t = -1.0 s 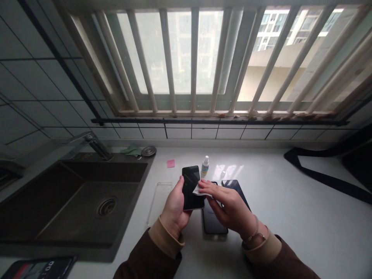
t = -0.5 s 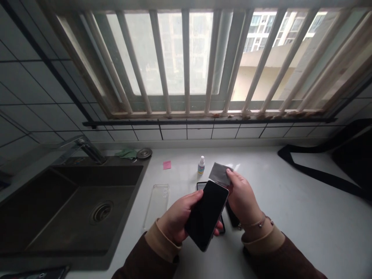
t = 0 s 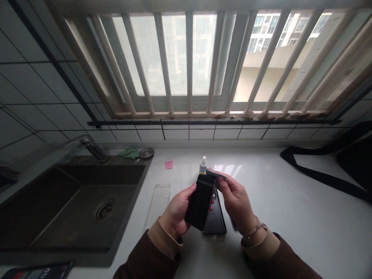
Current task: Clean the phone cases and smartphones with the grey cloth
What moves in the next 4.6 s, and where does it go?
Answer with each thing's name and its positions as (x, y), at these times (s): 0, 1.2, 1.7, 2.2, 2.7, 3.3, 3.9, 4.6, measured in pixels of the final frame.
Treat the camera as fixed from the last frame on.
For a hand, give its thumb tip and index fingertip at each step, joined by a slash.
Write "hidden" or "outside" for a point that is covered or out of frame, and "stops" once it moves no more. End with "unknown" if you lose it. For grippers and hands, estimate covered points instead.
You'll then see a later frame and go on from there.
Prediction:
grey cleaning cloth: (216, 174) (204, 187) (202, 189) (203, 191) (212, 180) (213, 182) (204, 177) (192, 198)
silver-edged smartphone: (201, 201) (175, 181) (178, 178) (176, 178) (203, 209) (201, 207) (200, 209) (195, 194)
left hand: (198, 183)/(210, 190) (163, 172)/(173, 165) (174, 174)/(173, 169) (172, 173)/(174, 174) (212, 194)/(214, 201) (208, 191)/(213, 194) (204, 186)/(209, 198) (196, 181)/(200, 185)
right hand: (220, 180)/(212, 172) (208, 182)/(199, 181) (207, 182)/(199, 184) (210, 182)/(201, 184) (217, 178)/(209, 183) (214, 182)/(205, 179) (211, 190)/(203, 176) (205, 209)/(191, 199)

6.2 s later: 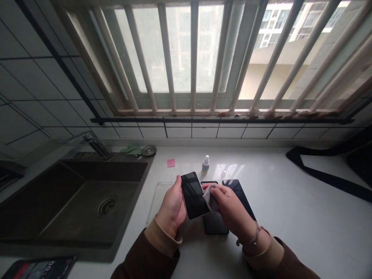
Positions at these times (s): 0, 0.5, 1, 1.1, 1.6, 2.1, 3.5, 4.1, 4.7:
grey cleaning cloth: (210, 198) (203, 206) (205, 206) (207, 202) (208, 202) (207, 200) (216, 195) (217, 189) (220, 186)
black-rimmed translucent phone case: (214, 214) (214, 214) (214, 214) (214, 214) (214, 214) (214, 214) (214, 214) (214, 204) (206, 206)
left hand: (185, 175)/(197, 178) (201, 189)/(185, 178) (199, 189)/(185, 177) (200, 189)/(185, 177) (196, 194)/(183, 176) (195, 192)/(178, 180) (195, 190)/(183, 181) (201, 185)/(202, 189) (189, 175)/(209, 178)
right hand: (208, 188)/(200, 189) (202, 195)/(200, 205) (203, 195)/(202, 204) (205, 193)/(203, 202) (208, 195)/(207, 204) (209, 194)/(206, 202) (218, 191)/(218, 199) (218, 186)/(218, 195) (224, 176)/(217, 180)

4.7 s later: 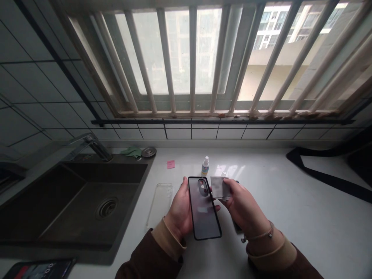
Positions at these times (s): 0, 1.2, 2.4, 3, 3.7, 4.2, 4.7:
grey cleaning cloth: (220, 188) (199, 194) (201, 193) (188, 211) (206, 193) (191, 206) (193, 219)
black-rimmed translucent phone case: (204, 208) (205, 217) (205, 218) (189, 200) (192, 201) (196, 207) (187, 199)
left hand: (189, 176)/(208, 180) (195, 183)/(210, 182) (198, 184)/(212, 185) (178, 177)/(197, 182) (181, 176)/(198, 179) (188, 178)/(206, 184) (177, 175)/(196, 181)
right hand: (223, 177)/(216, 182) (206, 197)/(193, 186) (206, 194)/(194, 185) (193, 216)/(180, 213) (212, 190)/(201, 187) (199, 208)/(184, 201) (200, 216)/(190, 224)

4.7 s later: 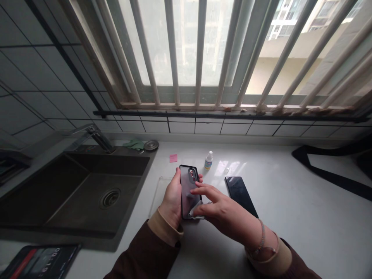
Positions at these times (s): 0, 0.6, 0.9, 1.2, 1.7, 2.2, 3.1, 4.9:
grey cleaning cloth: (196, 212) (223, 180) (217, 181) (198, 192) (196, 207) (225, 173) (203, 182) (223, 177)
black-rimmed translucent phone case: (191, 192) (196, 197) (202, 201) (200, 202) (189, 190) (203, 199) (208, 206) (202, 199)
left hand: (180, 169)/(200, 175) (187, 169)/(205, 175) (195, 171)/(210, 178) (192, 172)/(210, 180) (177, 168)/(192, 170) (189, 172)/(206, 174) (198, 175)/(212, 173) (190, 170)/(206, 171)
right hand: (203, 210)/(194, 217) (224, 173)/(217, 178) (216, 184)/(209, 179) (205, 201)/(193, 196) (203, 213)/(193, 211) (227, 175)/(222, 166) (214, 193)/(201, 176) (228, 176)/(221, 168)

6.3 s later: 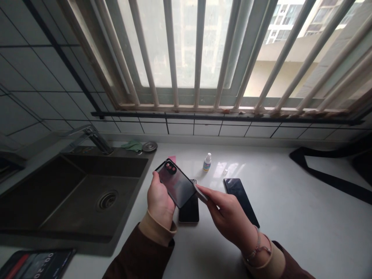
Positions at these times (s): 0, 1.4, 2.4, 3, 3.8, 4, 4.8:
grey cleaning cloth: (199, 192) (221, 176) (208, 178) (194, 191) (188, 195) (189, 193) (210, 195)
black-rimmed translucent phone case: (176, 183) (202, 207) (205, 208) (200, 192) (182, 180) (181, 179) (202, 189)
left hand: (157, 172)/(167, 164) (197, 177)/(218, 198) (209, 183)/(215, 197) (194, 172)/(206, 187) (172, 166)/(192, 168) (170, 166)/(189, 165) (193, 173)/(197, 178)
right hand: (208, 200)/(195, 185) (224, 180)/(215, 174) (223, 187)/(209, 178) (208, 202)/(193, 198) (200, 212)/(188, 208) (203, 209)/(188, 205) (217, 190)/(205, 185)

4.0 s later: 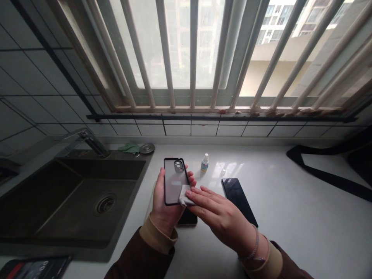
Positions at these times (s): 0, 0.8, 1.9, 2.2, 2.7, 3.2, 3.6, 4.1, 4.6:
grey cleaning cloth: (186, 195) (208, 196) (215, 195) (225, 182) (234, 178) (234, 177) (241, 170) (247, 170) (255, 167)
black-rimmed translucent phone case: (176, 181) (197, 191) (216, 201) (213, 199) stops
large black smartphone: (239, 201) (239, 201) (239, 201) (239, 201) (239, 201) (239, 201) (241, 206) (237, 204) (226, 206)
left hand: (167, 169)/(186, 167) (190, 175)/(194, 179) (218, 234)/(215, 213) (223, 235)/(215, 209) (243, 242)/(237, 219) (241, 232)/(235, 220) (241, 225)/(241, 216) (241, 221)/(243, 207) (219, 195)/(233, 200)
right hand: (200, 211)/(185, 207) (214, 191)/(202, 186) (223, 189)/(216, 190) (232, 181)/(228, 181) (240, 176)/(235, 176) (239, 176)/(235, 176) (243, 172)/(240, 171) (248, 171)/(243, 170) (261, 164)/(255, 161)

